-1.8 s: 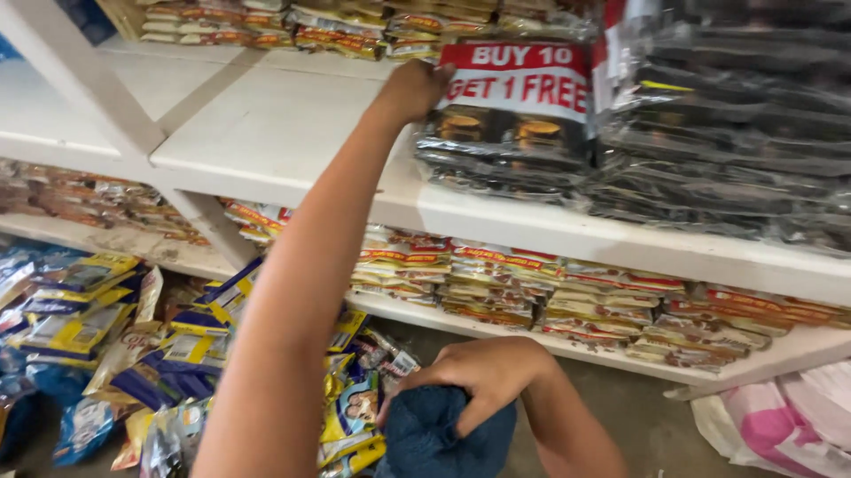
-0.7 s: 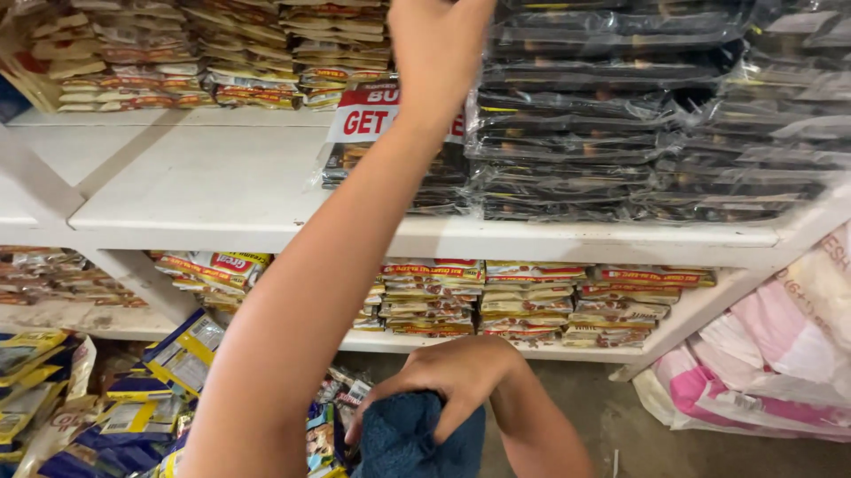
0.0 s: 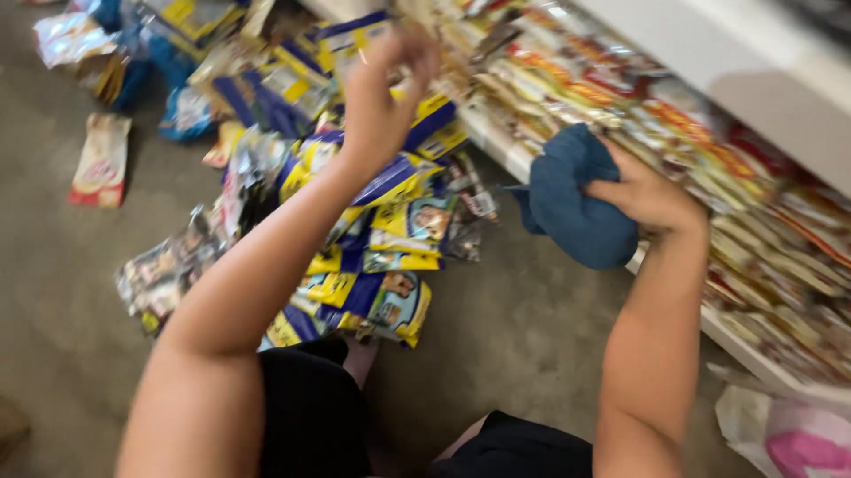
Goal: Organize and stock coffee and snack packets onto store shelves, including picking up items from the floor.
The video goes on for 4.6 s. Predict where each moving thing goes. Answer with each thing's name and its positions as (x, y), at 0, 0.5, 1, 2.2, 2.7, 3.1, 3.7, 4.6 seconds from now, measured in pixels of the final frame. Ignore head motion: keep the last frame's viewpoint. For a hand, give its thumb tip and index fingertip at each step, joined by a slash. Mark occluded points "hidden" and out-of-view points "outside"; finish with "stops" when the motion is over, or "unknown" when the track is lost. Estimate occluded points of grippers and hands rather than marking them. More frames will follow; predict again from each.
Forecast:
blue cloth: (578, 197) (568, 179) (572, 172) (399, 200) (550, 294) (558, 266) (504, 269) (553, 241)
black Kopiko coffee promo pack: (465, 199) (465, 199) (474, 175) (464, 207) (576, 304) (559, 293) (547, 295) (593, 294)
left hand: (435, 72)/(431, 58) (509, 224)/(511, 194) (492, 199)/(499, 179) (437, 118)/(451, 110) (567, 316)/(588, 267) (563, 261)/(588, 240) (512, 313)/(532, 289) (553, 274)/(565, 243)
right hand: (590, 187)/(583, 141) (564, 167)/(548, 128) (570, 158)/(562, 106) (501, 156)/(522, 97) (618, 326)/(621, 318) (594, 337)/(591, 337) (592, 320)/(594, 320) (615, 318)/(634, 313)

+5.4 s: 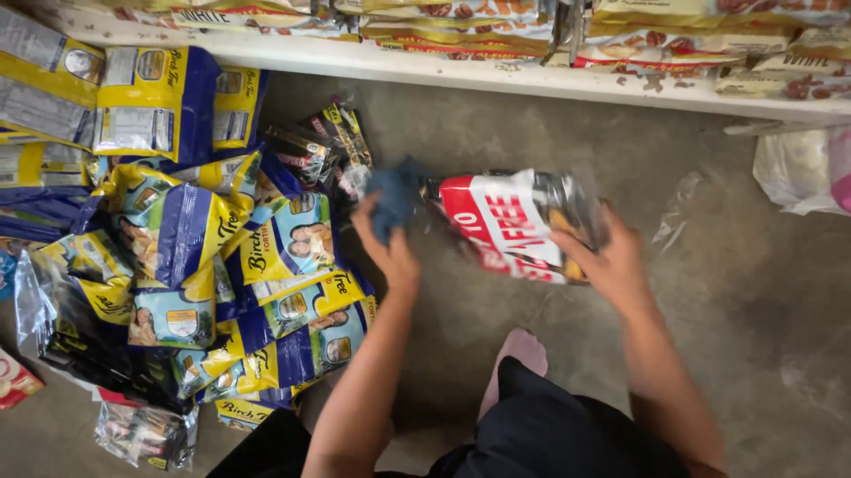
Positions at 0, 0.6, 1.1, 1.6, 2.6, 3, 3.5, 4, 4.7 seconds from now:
blue cloth: (395, 197) (473, 191) (462, 221) (424, 189) (495, 217) (637, 230) stops
black Kopiko coffee promo pack: (512, 226) (499, 240) (525, 304) (488, 228) (483, 235) (494, 236) (528, 245) hidden hidden
left hand: (399, 226)/(379, 198) (472, 225)/(483, 191) (457, 255)/(480, 231) (468, 252)/(461, 195) (456, 200)/(456, 190) (475, 214)/(473, 202) (423, 336)/(363, 132) unknown
right hand: (554, 236)/(568, 211) (508, 295)/(491, 283) (570, 307)/(528, 286) (521, 230)/(506, 172) (478, 258)/(469, 228) (534, 235)/(560, 202) (607, 238)/(686, 152) unknown

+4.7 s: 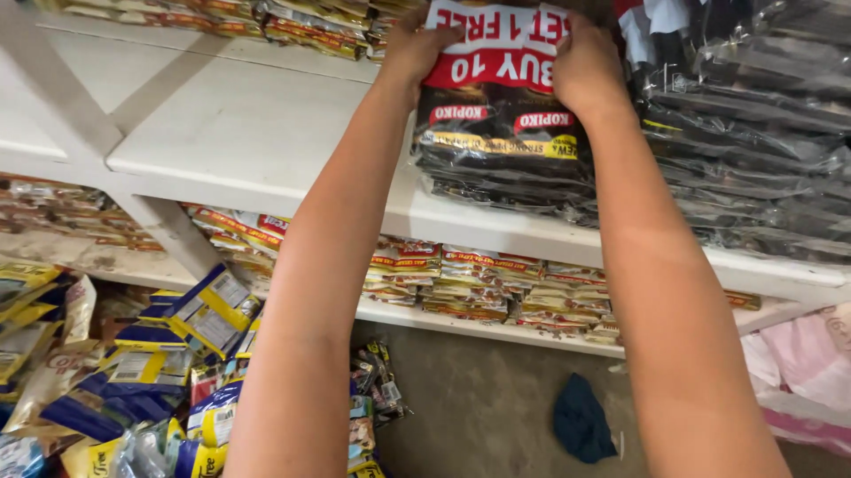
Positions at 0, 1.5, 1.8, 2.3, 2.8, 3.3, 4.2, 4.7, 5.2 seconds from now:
blue cloth: (582, 420) (582, 420) (582, 420) (582, 420) (583, 425) (549, 406) (589, 391) (474, 422) (468, 441)
black Kopiko coffee promo pack: (503, 73) (508, 87) (493, 90) hidden hidden hidden hidden hidden hidden
black Kopiko coffee promo pack: (380, 381) (380, 381) (380, 381) (380, 381) (382, 377) (373, 356) (480, 430) (494, 426) (498, 419)
left hand: (460, 29)/(445, 5) (381, 56)/(421, 61) (361, 91)/(415, 95) (379, 352)/(370, 335) (397, 384)/(400, 374) (394, 384)/(399, 368) (443, 441)/(435, 436) (442, 458)/(432, 461) (441, 458)/(437, 453)
right hand: (566, 39)/(569, 13) (499, 165)/(517, 112) (470, 321)/(458, 283) (563, 402)/(564, 384) (587, 413)/(613, 400) (527, 433)/(547, 387) (580, 390)/(598, 375) (465, 463)/(454, 420) outside/(451, 439)

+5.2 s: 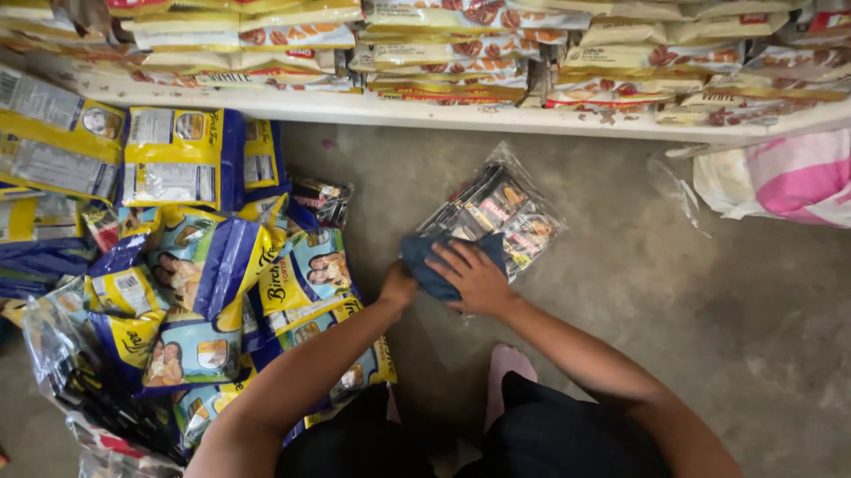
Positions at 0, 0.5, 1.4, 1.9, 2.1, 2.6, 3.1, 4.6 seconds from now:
blue cloth: (449, 263) (537, 199) (582, 167) (504, 210) (442, 268) (464, 251) (478, 246) (531, 193)
black Kopiko coffee promo pack: (489, 228) (477, 224) (483, 238) (485, 251) (490, 245) (489, 249) (487, 247) (480, 264)
left hand: (428, 271)/(424, 266) (444, 230)/(432, 223) (430, 303)/(457, 283) (438, 299)/(435, 273) (427, 284)/(415, 277) (430, 284)/(422, 285) (429, 284)/(423, 285) (447, 196)/(439, 180)
right hand: (450, 304)/(429, 261) (540, 197)/(559, 180) (582, 192)/(626, 168) (497, 237)/(497, 205) (454, 305)/(431, 272) (469, 269)/(455, 247) (479, 262)/(471, 237) (537, 232)/(539, 202)

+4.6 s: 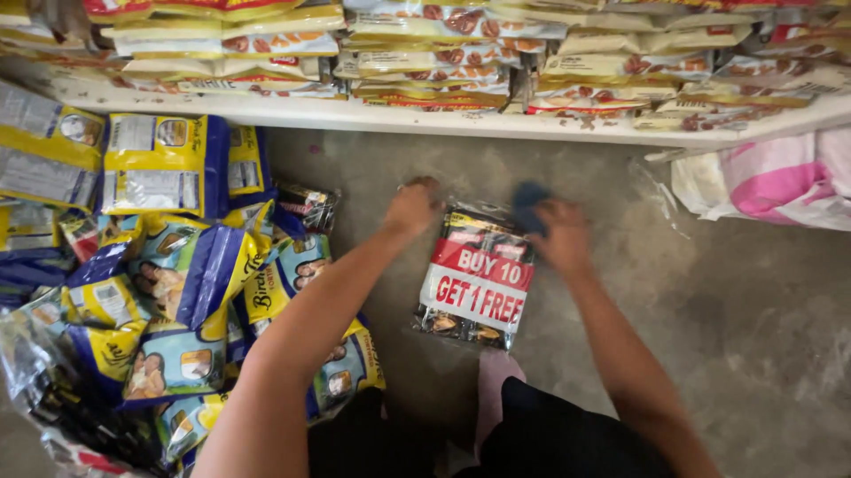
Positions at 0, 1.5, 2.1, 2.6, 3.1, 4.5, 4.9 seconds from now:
blue cloth: (532, 208) (592, 222) (484, 205) (488, 213) (504, 282) (578, 228) (608, 262)
black Kopiko coffee promo pack: (479, 274) (470, 266) (467, 277) (468, 277) (473, 254) (482, 255) (518, 253)
left hand: (444, 205)/(435, 188) (410, 213)/(404, 212) (405, 229)/(409, 223) (400, 228)/(407, 223) (395, 225)/(400, 219) (412, 261)/(409, 253) (443, 243)/(459, 232)
right hand: (534, 240)/(536, 210) (553, 207)/(567, 171) (451, 236)/(432, 218) (464, 241)/(456, 229) (472, 318)/(455, 299) (533, 220)/(537, 204) (528, 222)/(536, 176)

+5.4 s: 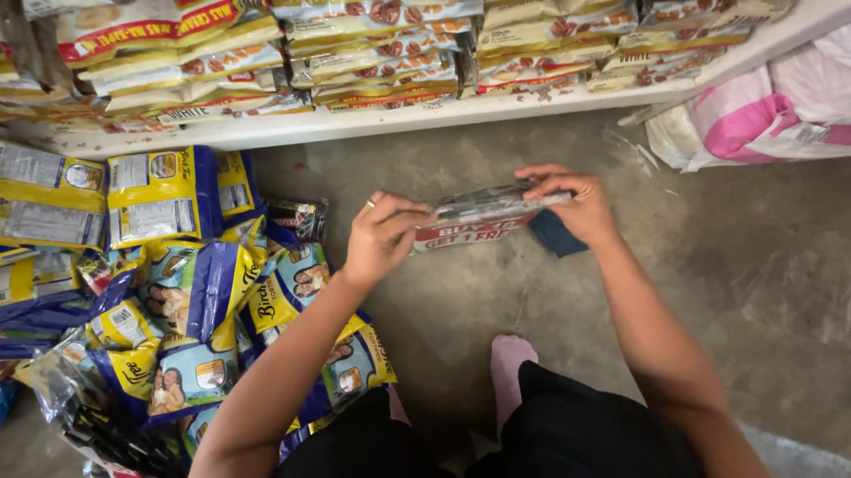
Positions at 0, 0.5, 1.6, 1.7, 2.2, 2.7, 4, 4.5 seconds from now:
left hand: (414, 226)/(430, 214) (434, 245)/(421, 225) unknown
right hand: (534, 204)/(529, 195) (504, 231)/(504, 221) unknown

